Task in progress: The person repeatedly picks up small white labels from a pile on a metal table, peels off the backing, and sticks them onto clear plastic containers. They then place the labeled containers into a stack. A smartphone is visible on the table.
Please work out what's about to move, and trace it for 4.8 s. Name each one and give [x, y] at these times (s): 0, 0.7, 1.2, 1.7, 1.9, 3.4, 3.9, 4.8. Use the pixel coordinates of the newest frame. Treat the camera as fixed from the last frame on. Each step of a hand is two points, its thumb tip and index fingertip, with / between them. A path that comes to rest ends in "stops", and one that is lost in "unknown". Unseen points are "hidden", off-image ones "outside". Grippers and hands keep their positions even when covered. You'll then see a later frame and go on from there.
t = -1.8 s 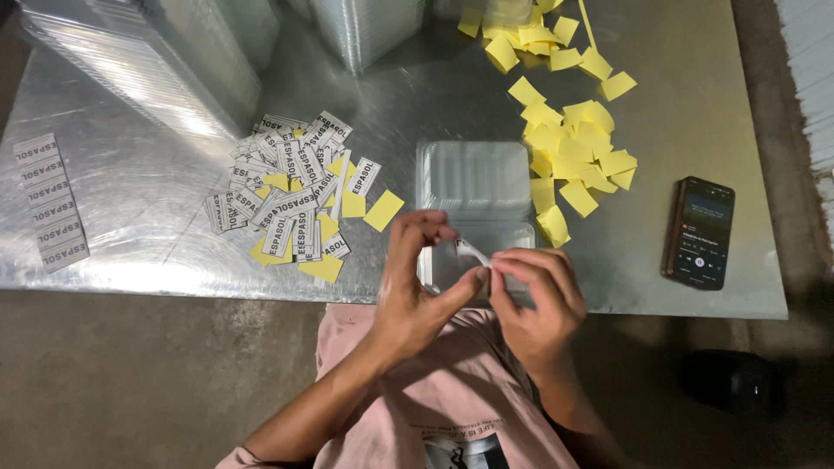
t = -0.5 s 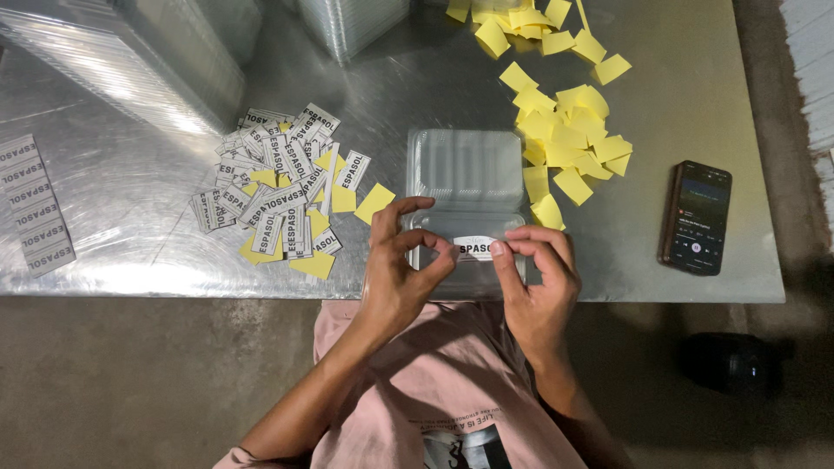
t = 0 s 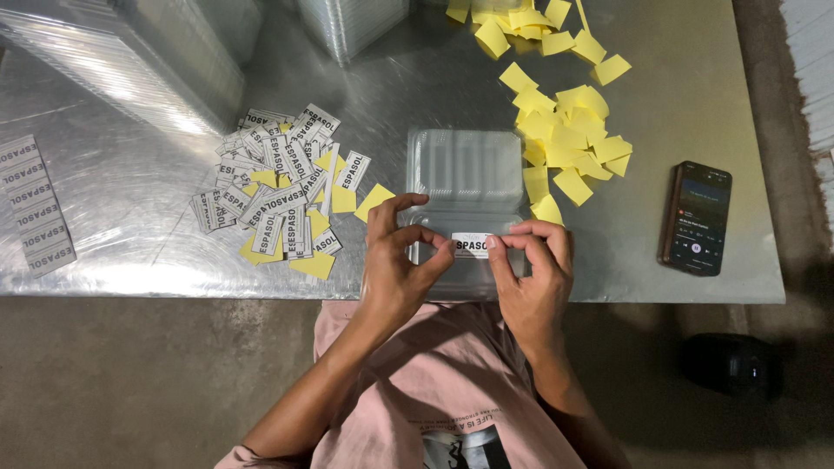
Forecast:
white ESPASOL label: [472, 245] [471, 245] [475, 260] [474, 271] [468, 278] hidden hidden hidden
white ESPASOL label: [353, 172] [353, 172] [353, 172] [353, 172] [353, 172] [353, 172] [355, 176] [459, 237]
clear plastic clamshell container: hidden hidden hidden hidden [495, 171] [475, 214] [456, 219] [454, 213]
left hand: [450, 250]/[442, 245] [435, 238]/[404, 215] [425, 252]/[401, 232] [426, 260]/[401, 231] [427, 271]/[397, 246] [112, 25]/outside [357, 193]/[355, 152] [447, 261]/[458, 216]
right hand: [490, 240]/[503, 242] [514, 229]/[529, 219] [525, 248]/[541, 227] [552, 257]/[551, 221] [547, 262]/[543, 220] [547, 218]/[536, 204] [521, 235]/[511, 221] [472, 241]/[485, 213]

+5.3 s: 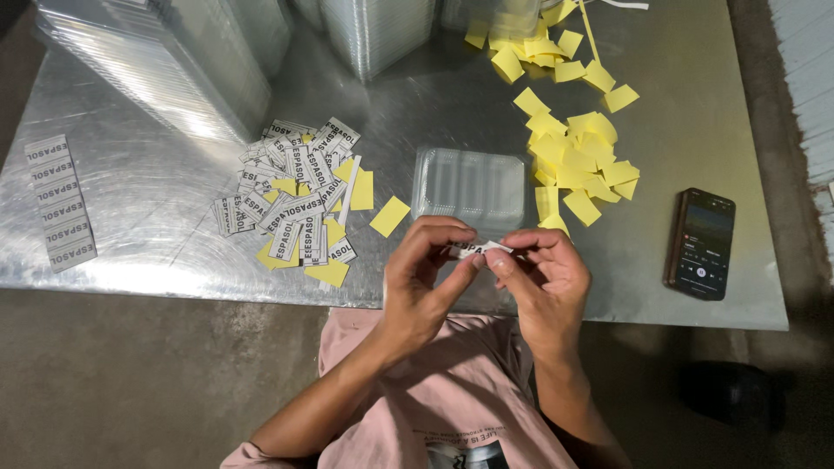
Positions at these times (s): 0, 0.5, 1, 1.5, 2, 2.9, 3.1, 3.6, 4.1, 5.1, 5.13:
white ESPASOL label: [480, 249] [477, 254] [480, 256] [469, 251] [467, 259] [493, 260] [479, 254] [474, 252] [483, 256] [474, 254] [474, 254]
yellow label backing: hidden hidden hidden hidden hidden [528, 242] [525, 222] stops
left hand: [476, 265]/[470, 239] [475, 269]/[462, 241] [475, 269]/[463, 245] [482, 274]/[488, 258] [481, 279]/[486, 266] [467, 270]/[467, 269] [463, 261]/[459, 252] [477, 277]/[450, 224] [459, 259]/[451, 255] [455, 259]/[444, 251] [455, 259]/[444, 250]
right hand: [497, 255]/[513, 242] [500, 257]/[508, 247] [520, 261]/[517, 249] [504, 267]/[518, 256] [512, 267]/[532, 261] [546, 235]/[559, 231] [559, 226]/[566, 220] [494, 267]/[507, 262] [501, 251]/[511, 252] [486, 251]/[501, 252] [485, 251]/[501, 252]

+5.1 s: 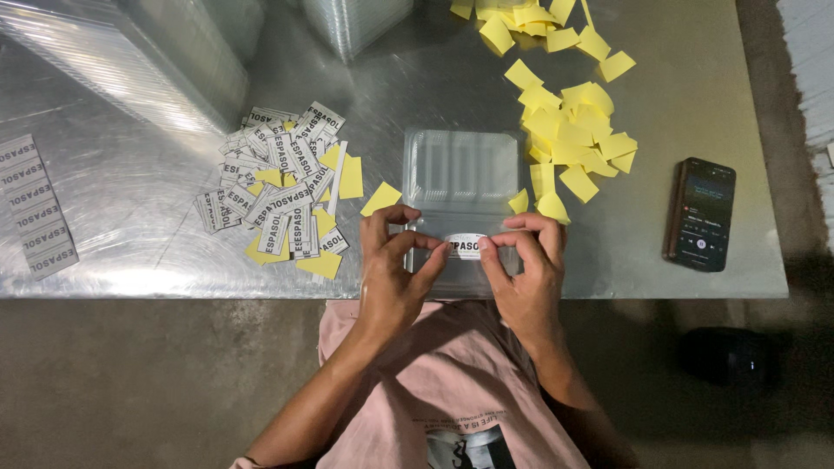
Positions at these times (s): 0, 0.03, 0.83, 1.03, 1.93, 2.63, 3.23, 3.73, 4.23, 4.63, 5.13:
yellow label backing: [519, 202] [519, 202] [519, 202] [519, 202] [519, 202] [519, 202] [514, 222] [541, 191] stops
white ESPASOL label: [380, 201] [380, 201] [380, 201] [380, 201] [380, 201] [380, 201] [381, 203] [389, 187] [470, 251] [466, 249] [470, 259]
yellow-backed label: [351, 179] [351, 179] [351, 179] [351, 179] [351, 179] [351, 179] [355, 191] [360, 204] [363, 194] stops
left hand: [447, 251]/[436, 243] [447, 251]/[435, 243] [428, 241]/[402, 229] [429, 250]/[406, 235] outside [283, 129]/[277, 115] [382, 222]/[378, 195] [389, 204]/[378, 179] [459, 276]/[464, 248] [467, 289]/[479, 278] [449, 293]/[471, 279]
right hand: [479, 242]/[494, 242] [479, 242]/[494, 243] [525, 237]/[527, 228] [532, 217]/[540, 198] [532, 232]/[540, 215] [522, 218]/[525, 198] [535, 217]/[532, 193] [539, 217]/[539, 195] [480, 258]/[489, 238] [487, 247]/[493, 233] [483, 260]/[479, 249]

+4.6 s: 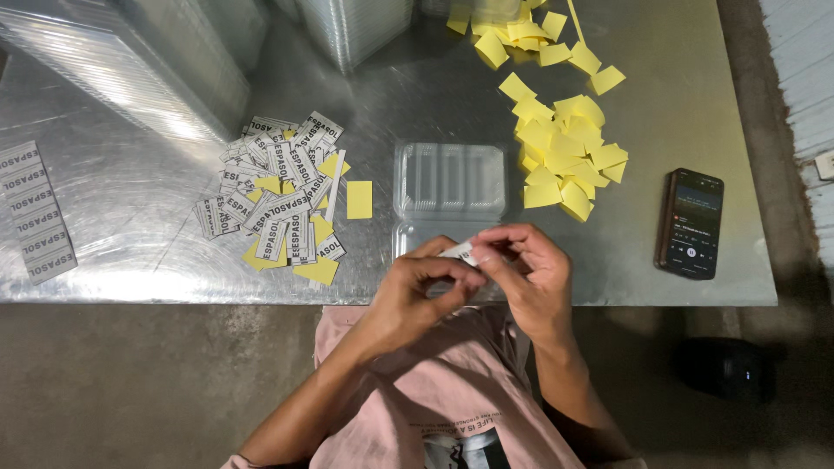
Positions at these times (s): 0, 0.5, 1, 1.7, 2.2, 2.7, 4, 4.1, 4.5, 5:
white ESPASOL label: [461, 254] [466, 264] [453, 246] [455, 251] [453, 251] [459, 244] [451, 242] [450, 241] [468, 250] [464, 254]
yellow label backing: hidden hidden hidden hidden hidden [478, 259] [531, 192] stops
left hand: [462, 293]/[474, 283] [445, 297]/[466, 283] [452, 265]/[456, 249] [462, 277]/[466, 260] [467, 274]/[463, 255] [459, 271]/[461, 265] [451, 257]/[435, 234] [457, 261]/[433, 234] [444, 259]/[435, 236] [444, 258]/[434, 260]
right hand: [482, 252]/[488, 238] [479, 264]/[475, 254] [489, 265]/[490, 252] [483, 272]/[495, 260] [488, 270]/[503, 258] [491, 261]/[505, 254] [466, 265]/[473, 257] [468, 261]/[478, 256] [490, 258]/[502, 257] [483, 246]/[496, 247]

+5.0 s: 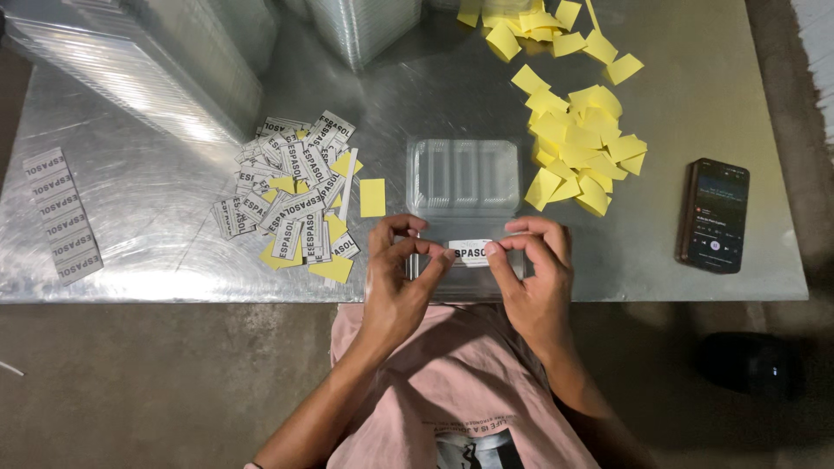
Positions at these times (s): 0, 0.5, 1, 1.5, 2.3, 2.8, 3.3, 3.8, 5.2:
white ESPASOL label: [470, 253] [466, 249] [464, 248] [468, 249] [465, 257] [458, 283] [464, 295] hidden hidden
clear plastic clamshell container: [464, 218] [464, 218] [464, 218] [460, 219] [460, 222] [461, 242] [467, 255] [267, 147] hidden
left hand: [450, 257]/[440, 259] [449, 253]/[438, 254] [447, 251]/[415, 224] [426, 244]/[403, 231] [431, 224]/[400, 195] [440, 235]/[409, 209] [423, 253]/[417, 235] [117, 176]/[160, 167] [373, 211]/[365, 181]
right hand: [489, 244]/[502, 245] [483, 244]/[497, 245] [477, 244]/[500, 241] [513, 241]/[526, 227] [502, 217]/[522, 192] [545, 222]/[545, 204] [556, 211]/[535, 202] [577, 201]/[558, 177] [512, 210]/[530, 185]

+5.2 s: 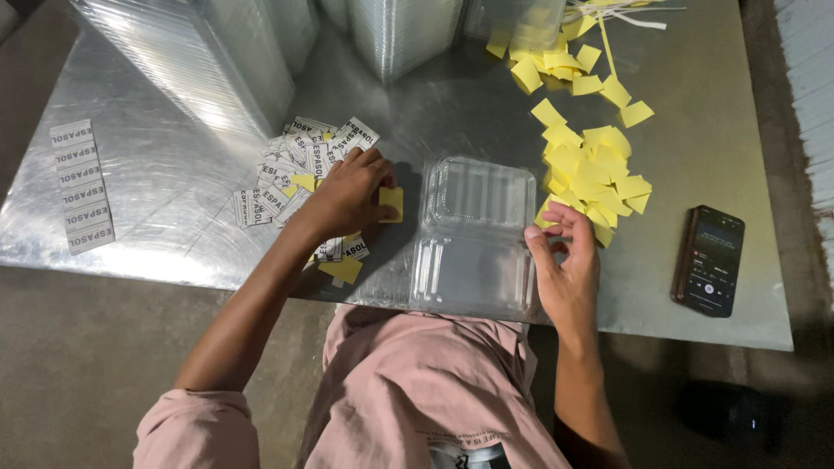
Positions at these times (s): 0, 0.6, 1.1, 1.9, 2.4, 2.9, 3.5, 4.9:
white ESPASOL label: hidden [478, 265] [490, 273] [471, 260] [473, 263] [480, 255] [440, 252] [487, 271]
yellow label backing: hidden hidden hidden hidden hidden [500, 275] [555, 212] [555, 212]
yellow-backed label: [390, 205] [408, 192] stops
left hand: [393, 215]/[388, 186] [452, 289]/[459, 277] [477, 294]/[490, 280] [479, 285]/[490, 271] [488, 291]/[491, 272] [484, 286]/[483, 276] [434, 267]/[434, 265] [465, 266]/[465, 259]
right hand: [529, 229]/[548, 207] [504, 262]/[499, 235] [512, 266]/[504, 254] [503, 284]/[511, 271] [515, 282]/[526, 271] [509, 279]/[523, 272] [542, 255]/[544, 241] [505, 277]/[519, 279]

